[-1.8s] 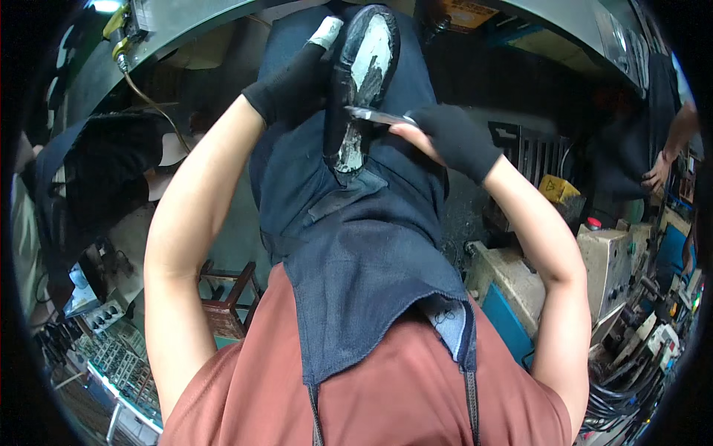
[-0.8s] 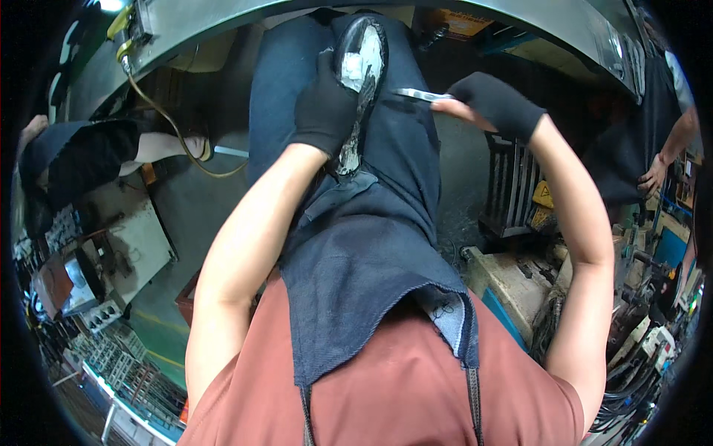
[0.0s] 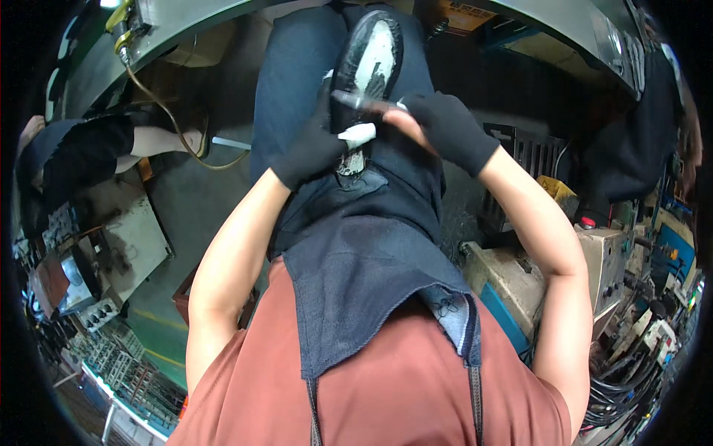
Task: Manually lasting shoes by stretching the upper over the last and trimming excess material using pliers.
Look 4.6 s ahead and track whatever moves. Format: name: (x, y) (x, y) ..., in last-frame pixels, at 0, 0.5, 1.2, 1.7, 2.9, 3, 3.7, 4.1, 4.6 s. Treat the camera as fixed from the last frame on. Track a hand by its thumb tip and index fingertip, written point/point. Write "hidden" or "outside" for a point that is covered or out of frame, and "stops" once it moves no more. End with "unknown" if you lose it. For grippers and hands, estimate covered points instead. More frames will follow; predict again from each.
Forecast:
metal lasting pliers: (373, 106) (414, 119) (432, 117) (371, 107) (422, 116) (419, 110) (411, 81) (434, 115) (405, 73)
black shoe with glue-streaked insole: (362, 89) (356, 79) (360, 92) (362, 90) (326, 100) (329, 102) (374, 98) (346, 77) outside
left hand: (367, 135)/(337, 84) (347, 102)/(331, 75) (375, 125)/(345, 72) (378, 139)/(341, 68) (286, 94)/(360, 99) (295, 98)/(360, 102) (383, 150)/(338, 95) (353, 108)/(337, 69) outside
right hand: (389, 130)/(412, 122) (417, 125)/(417, 158) (427, 125)/(419, 155) (388, 132)/(401, 132) (420, 126)/(403, 157) (402, 131)/(396, 150) (373, 116)/(394, 95) (412, 132)/(406, 150) (395, 75)/(390, 98)

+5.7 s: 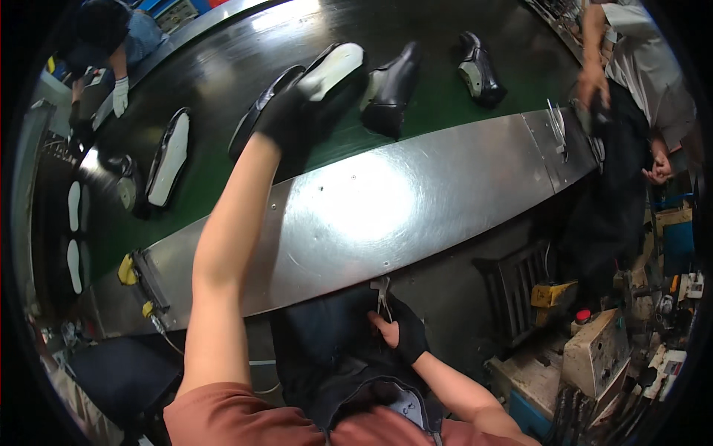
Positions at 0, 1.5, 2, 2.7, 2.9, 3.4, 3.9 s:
metal lasting pliers: (383, 303) (345, 395) (376, 429) (351, 346) (349, 340) (326, 348) (382, 370)
black shoe with white insole: (323, 78) (319, 406) (350, 410) (340, 356) (339, 353) (336, 352) (345, 347)
left hand: (325, 99)/(328, 89) (286, 398)/(327, 364) (321, 393)/(342, 363) (350, 356)/(315, 335) (345, 352)/(314, 331) (333, 333)/(306, 313) (341, 360)/(334, 349)
right hand: (372, 314)/(381, 310) (350, 406)/(352, 400) (380, 426)/(381, 412) (359, 354)/(378, 347) (358, 351)/(376, 338) (356, 375)/(370, 362) (386, 376)/(402, 385)

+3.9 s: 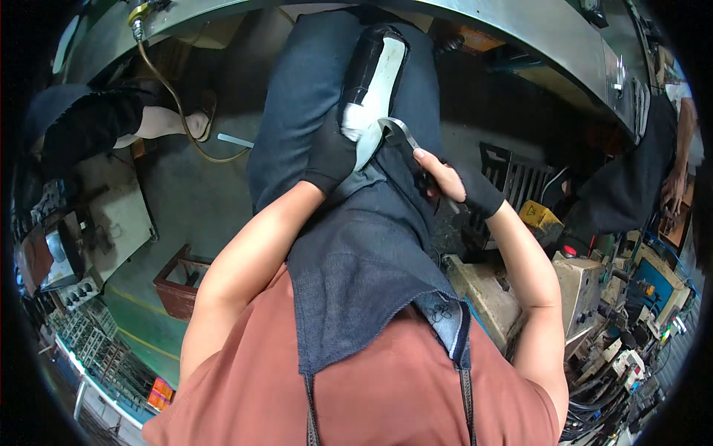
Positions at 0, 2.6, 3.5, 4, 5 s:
metal lasting pliers: (408, 143) (409, 110) (437, 142) (456, 143) (419, 97)
black shoe with white insole: (372, 96) (391, 95) (389, 97) (380, 98) outside
left hand: (354, 117)/(346, 107) (370, 64)/(402, 86) (393, 74)/(383, 58) (387, 119)/(375, 67) outside
right hand: (415, 148)/(420, 180) (419, 132)/(443, 126) (447, 157)/(457, 170) (464, 149)/(434, 171) (418, 101)/(409, 114)

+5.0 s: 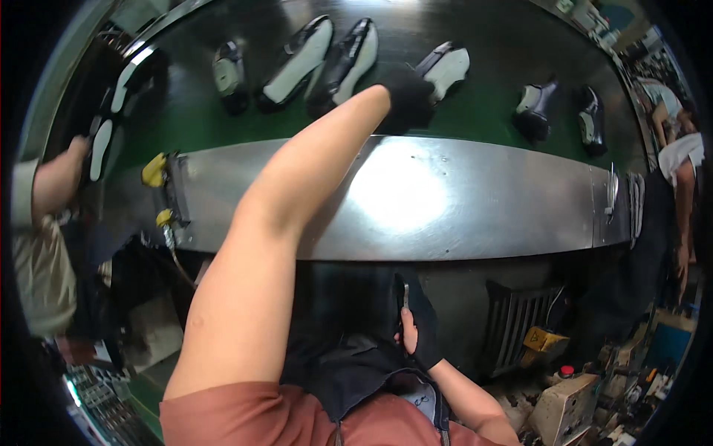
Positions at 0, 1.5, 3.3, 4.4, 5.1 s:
metal lasting pliers: (405, 303) (356, 410) (374, 361) (408, 340) (401, 362)
black shoe with white insole: (435, 78) (334, 411) (356, 340) (386, 319) (378, 323)
left hand: (427, 104)/(413, 85) (308, 387)/(358, 376) (330, 321)/(349, 312) (381, 319)/(369, 293) (366, 349)/(353, 327)
right hand: (403, 310)/(398, 317) (357, 410)/(355, 393) (372, 374)/(367, 378) (414, 355)/(434, 352) (407, 373)/(412, 379)

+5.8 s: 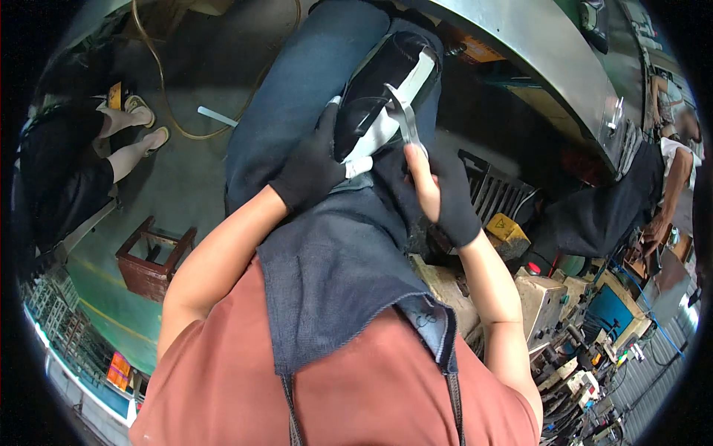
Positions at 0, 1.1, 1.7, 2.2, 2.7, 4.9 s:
metal lasting pliers: (405, 125) (390, 147) (412, 143) (393, 145) (376, 127) (349, 145)
black shoe with white insole: (384, 103) (387, 107) (379, 107) (377, 88) (355, 85) (379, 96)
left hand: (369, 161)/(337, 97) (356, 159)/(335, 105) (354, 147)/(342, 96) (350, 105)/(345, 78) (342, 84)/(354, 72) (369, 135)/(375, 110)
right hand: (406, 151)/(408, 167) (396, 166)/(380, 189) (423, 164)/(419, 172) (403, 145)/(415, 166) (384, 147)/(383, 156) (380, 160)/(396, 154)

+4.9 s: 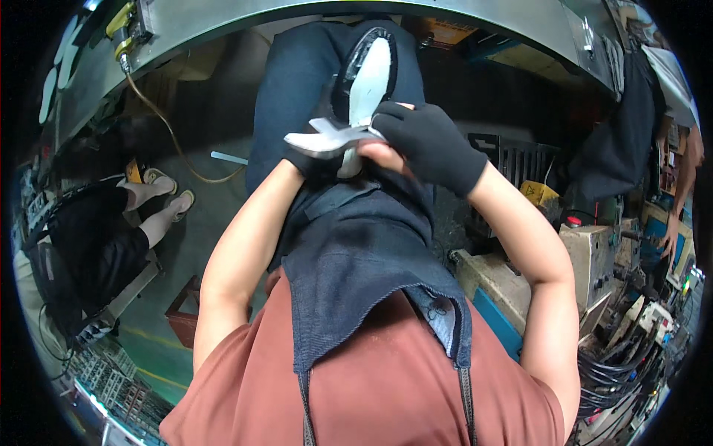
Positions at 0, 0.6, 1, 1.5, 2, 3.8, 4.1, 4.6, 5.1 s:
metal lasting pliers: (343, 137) (396, 164) (383, 102) (387, 97) (426, 148) (367, 59) (381, 71) (359, 89) (378, 72)
black shoe with white insole: (363, 98) (269, 70) outside outside outside hidden hidden hidden hidden
black shoe with white insole: hidden outside outside outside (295, 151) (353, 111) (356, 110) (343, 103) (354, 106)
left hand: (365, 132)/(365, 111) (271, 44)/(302, 49) outside outside (291, 113)/(287, 64) (330, 72)/(319, 47) (364, 112)/(327, 75) (333, 91)/(339, 84) (360, 108)/(328, 73)
right hand: (371, 140)/(387, 135) (406, 166)/(379, 195) (394, 103)/(371, 131) (396, 99)/(374, 122) (431, 156)/(396, 185) (382, 61)/(379, 101) (391, 77)/(395, 97) (373, 94)/(384, 114) (394, 94)/(396, 106)

